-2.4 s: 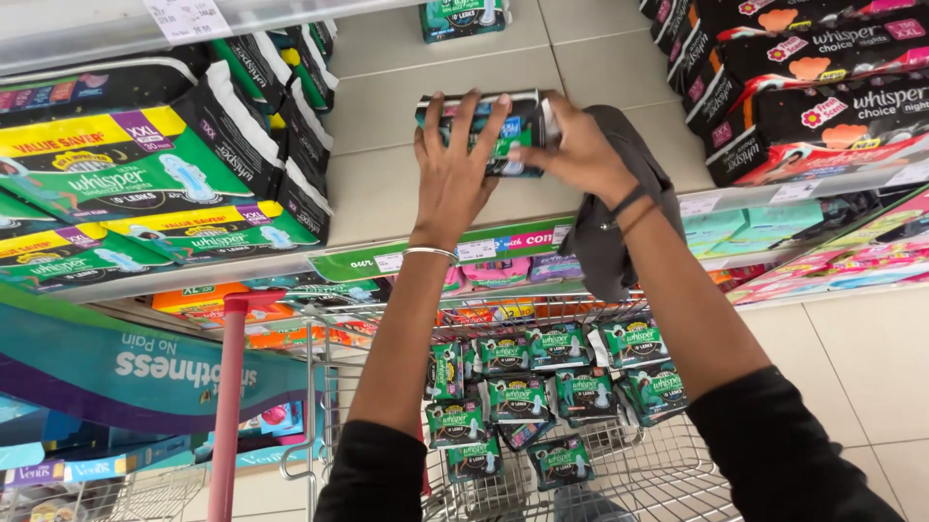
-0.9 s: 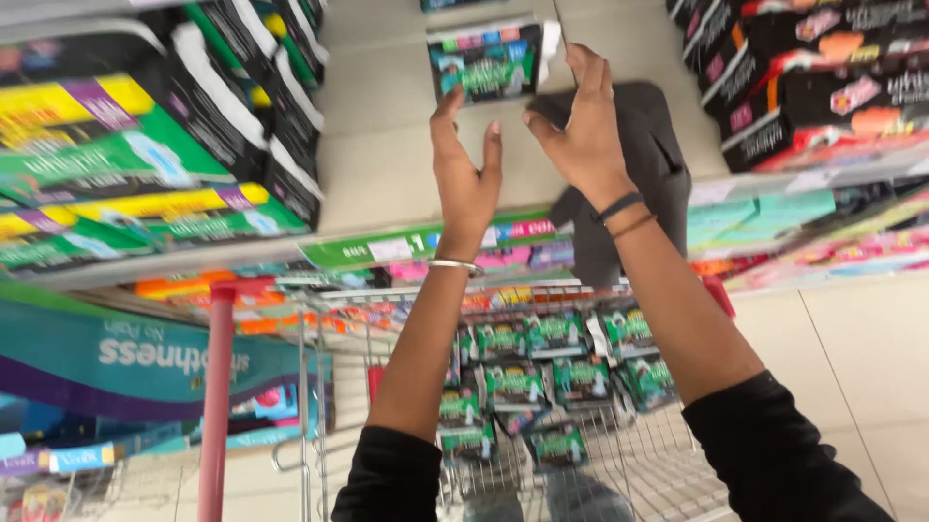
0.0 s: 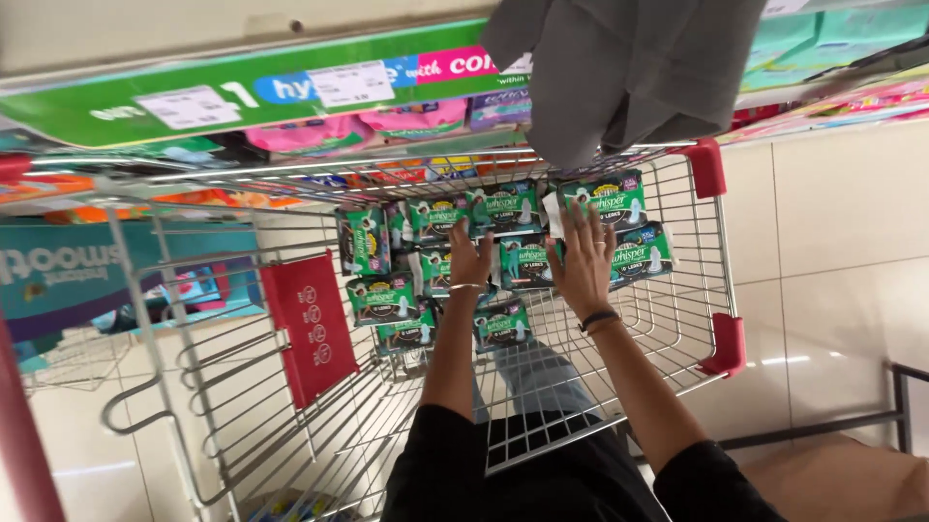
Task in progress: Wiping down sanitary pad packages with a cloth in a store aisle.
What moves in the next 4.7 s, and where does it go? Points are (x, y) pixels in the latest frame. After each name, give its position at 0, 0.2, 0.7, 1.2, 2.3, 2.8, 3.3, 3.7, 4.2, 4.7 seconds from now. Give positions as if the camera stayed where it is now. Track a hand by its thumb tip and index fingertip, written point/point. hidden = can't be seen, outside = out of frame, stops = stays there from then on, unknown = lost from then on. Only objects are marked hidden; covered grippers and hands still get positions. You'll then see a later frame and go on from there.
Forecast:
dark grey cloth: (639, 65) (639, 65) (639, 65) (639, 65) outside (344, 15) outside outside outside outside
green and black pad pack with blue label: (505, 207) (505, 207) (510, 222) (462, 330) outside outside outside outside outside outside
left hand: (490, 234)/(466, 216) (492, 226)/(457, 219) (499, 231)/(481, 237) (452, 245)/(428, 234) outside outside outside outside outside outside
right hand: (550, 241)/(561, 210) (551, 247)/(570, 210) (557, 245)/(567, 212) (538, 230)/(550, 180) outside (366, 82)/(284, 42) (469, 50)/(391, 28) outside outside outside

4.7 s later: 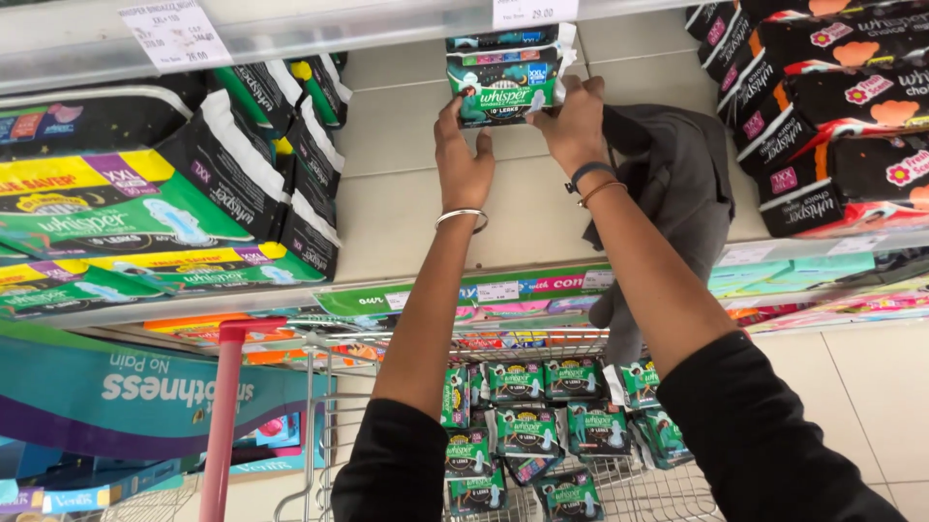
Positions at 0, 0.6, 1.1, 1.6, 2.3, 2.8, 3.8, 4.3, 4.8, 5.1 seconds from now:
green and black pad pack with purple label: (476, 493) (476, 493) (476, 493) (476, 493) (476, 493) (476, 493) (476, 493) (476, 493) (476, 493) (491, 519)
left hand: (482, 132)/(454, 94) (501, 125)/(480, 79) (492, 129)/(471, 80) (491, 147)/(471, 90) (492, 138)/(449, 90) (487, 120)/(462, 74) (507, 162)/(496, 121) (501, 388)/(501, 362) outside outside/(468, 518)
right hand: (529, 121)/(553, 92) (533, 110)/(533, 82) (526, 112)/(540, 71) (526, 130)/(538, 87) (527, 132)/(560, 73) (542, 112)/(539, 70) (531, 159)/(540, 126) (520, 381)/(517, 363) (518, 521)/(519, 512) outside/(536, 511)

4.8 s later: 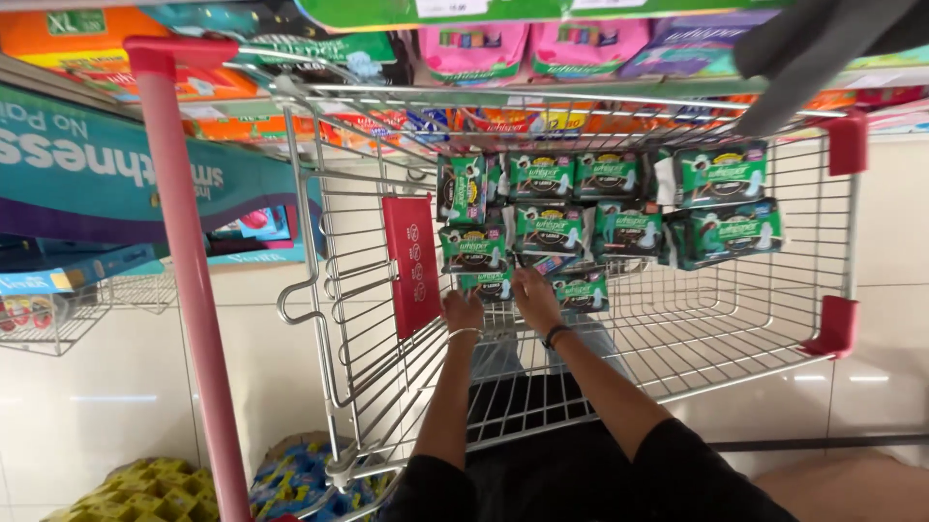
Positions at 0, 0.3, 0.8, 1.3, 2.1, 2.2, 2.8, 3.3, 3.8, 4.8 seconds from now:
dark grey cloth: (820, 43) (820, 43) (820, 43) (820, 43) outside outside outside outside outside outside
green and black pad pack with purple label: (486, 287) (490, 272) (507, 295) (628, 303) outside outside outside outside outside hidden
left hand: (472, 291)/(458, 289) (484, 283)/(459, 277) (500, 282)/(466, 276) (552, 274)/(499, 205) outside outside outside outside outside outside
right hand: (513, 279)/(514, 272) (506, 285)/(526, 274) (512, 296)/(530, 314) (597, 263)/(619, 193) outside outside outside outside outside outside

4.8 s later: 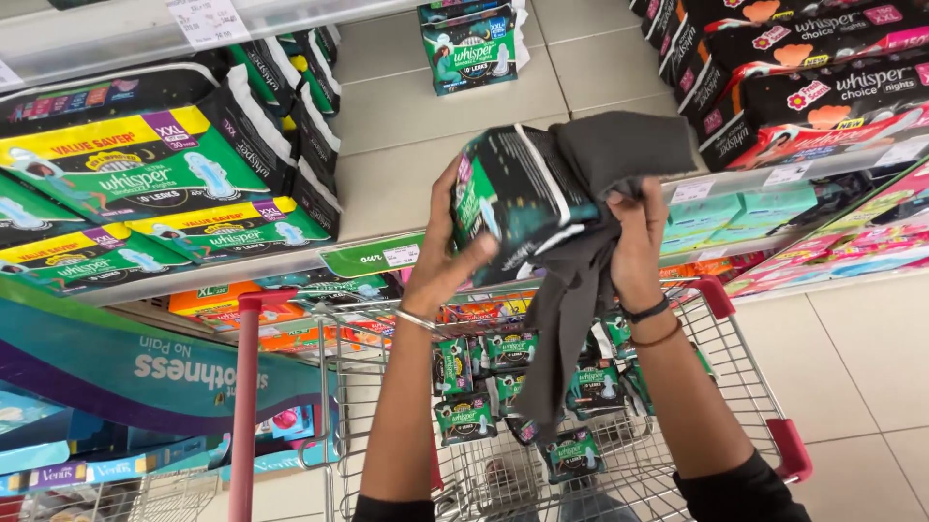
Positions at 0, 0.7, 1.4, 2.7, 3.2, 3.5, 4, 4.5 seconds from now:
dark grey cloth: (598, 210) (610, 197) (580, 159) (616, 138) stops
green and black pad pack with purple label: (520, 196) (531, 221) (383, 141) (377, 85) (366, 65) (371, 68) (366, 55) hidden
left hand: (487, 233)/(442, 157) (531, 281)/(468, 205) (432, 193)/(408, 138) (400, 150)/(363, 118) (402, 128)/(372, 93) (400, 106)/(371, 72) (387, 83)/(370, 50) (399, 115)/(384, 73)
right hand: (619, 201)/(623, 181) (625, 183)/(614, 140) (578, 104)/(589, 72) (422, 139)/(431, 92) (427, 117)/(399, 64) (418, 118)/(399, 72) (406, 91)/(389, 48) (414, 97)/(385, 50)

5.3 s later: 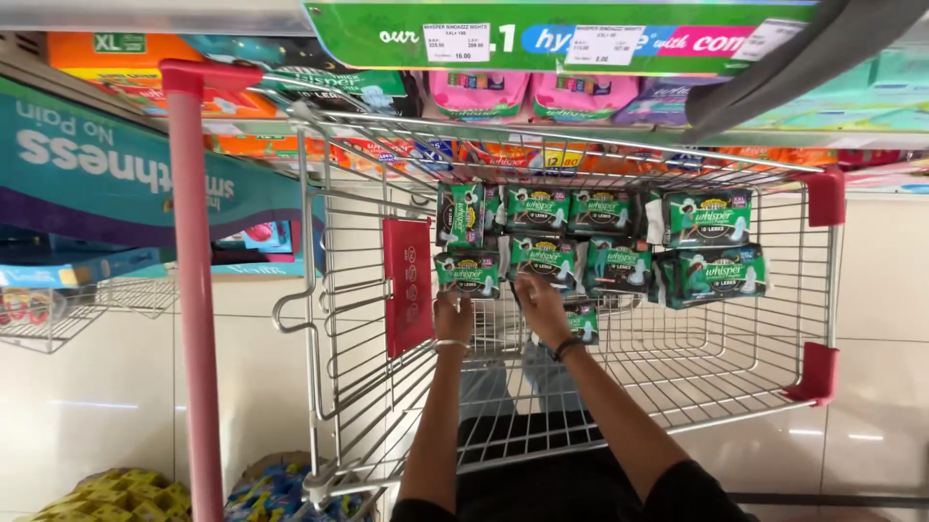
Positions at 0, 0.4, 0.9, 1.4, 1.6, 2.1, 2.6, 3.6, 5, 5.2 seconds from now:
dark grey cloth: (806, 58) (806, 58) (806, 58) (806, 58) (806, 58) (806, 58) (806, 58) outside (664, 16) outside
green and black pad pack with purple label: (467, 274) (476, 281) (488, 312) stops
green and black pad pack with purple label: hidden (483, 254) (483, 254) (483, 254) (486, 252) (485, 264) (536, 278) outside outside outside
left hand: (467, 296)/(454, 291) (467, 282)/(447, 298) (477, 321)/(451, 329) (480, 273)/(450, 271) (478, 266)/(457, 271) (470, 267)/(453, 280) (516, 284)/(481, 248) outside outside outside
right hand: (518, 284)/(519, 278) (486, 287)/(494, 290) (497, 338)/(511, 320) (501, 290)/(515, 283) (503, 276)/(523, 277) (497, 279)/(520, 288) (560, 291)/(583, 255) outside (678, 93)/(670, 38) outside

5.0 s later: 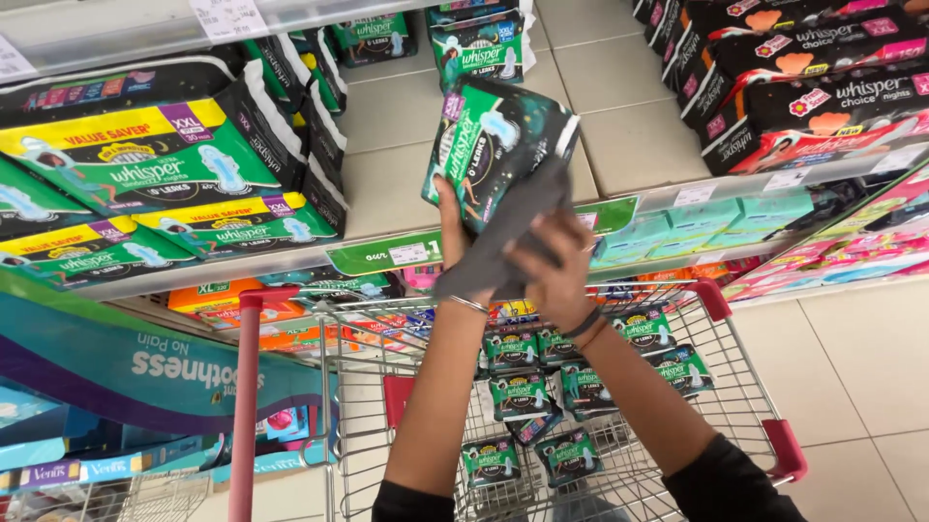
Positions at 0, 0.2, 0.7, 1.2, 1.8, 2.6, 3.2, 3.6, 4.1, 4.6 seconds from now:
dark grey cloth: (515, 232) (566, 182) (619, 178) (553, 180) (587, 206) (547, 222) (521, 218) (549, 206) (535, 237) (593, 177)
green and black pad pack with purple label: (496, 148) (499, 175) (543, 179) (523, 228) (518, 190) (499, 142) (465, 178) (452, 207) (480, 200) (426, 183)
left hand: (435, 181)/(498, 157) (444, 196)/(496, 178) (484, 193)/(479, 166) (527, 245)/(493, 176) (489, 225)/(469, 183) (556, 181)/(457, 117) (509, 237)/(418, 141) (513, 277)/(452, 198) (443, 243)/(459, 222) (402, 215)/(408, 187)
right hand: (532, 267)/(509, 247) (586, 200)/(578, 164) (644, 175)/(657, 143) (561, 195)/(550, 157) (619, 200)/(621, 168) (567, 211)/(567, 175) (554, 217)/(525, 178) (523, 239)/(485, 226) (535, 282)/(510, 265) (595, 172)/(569, 170)

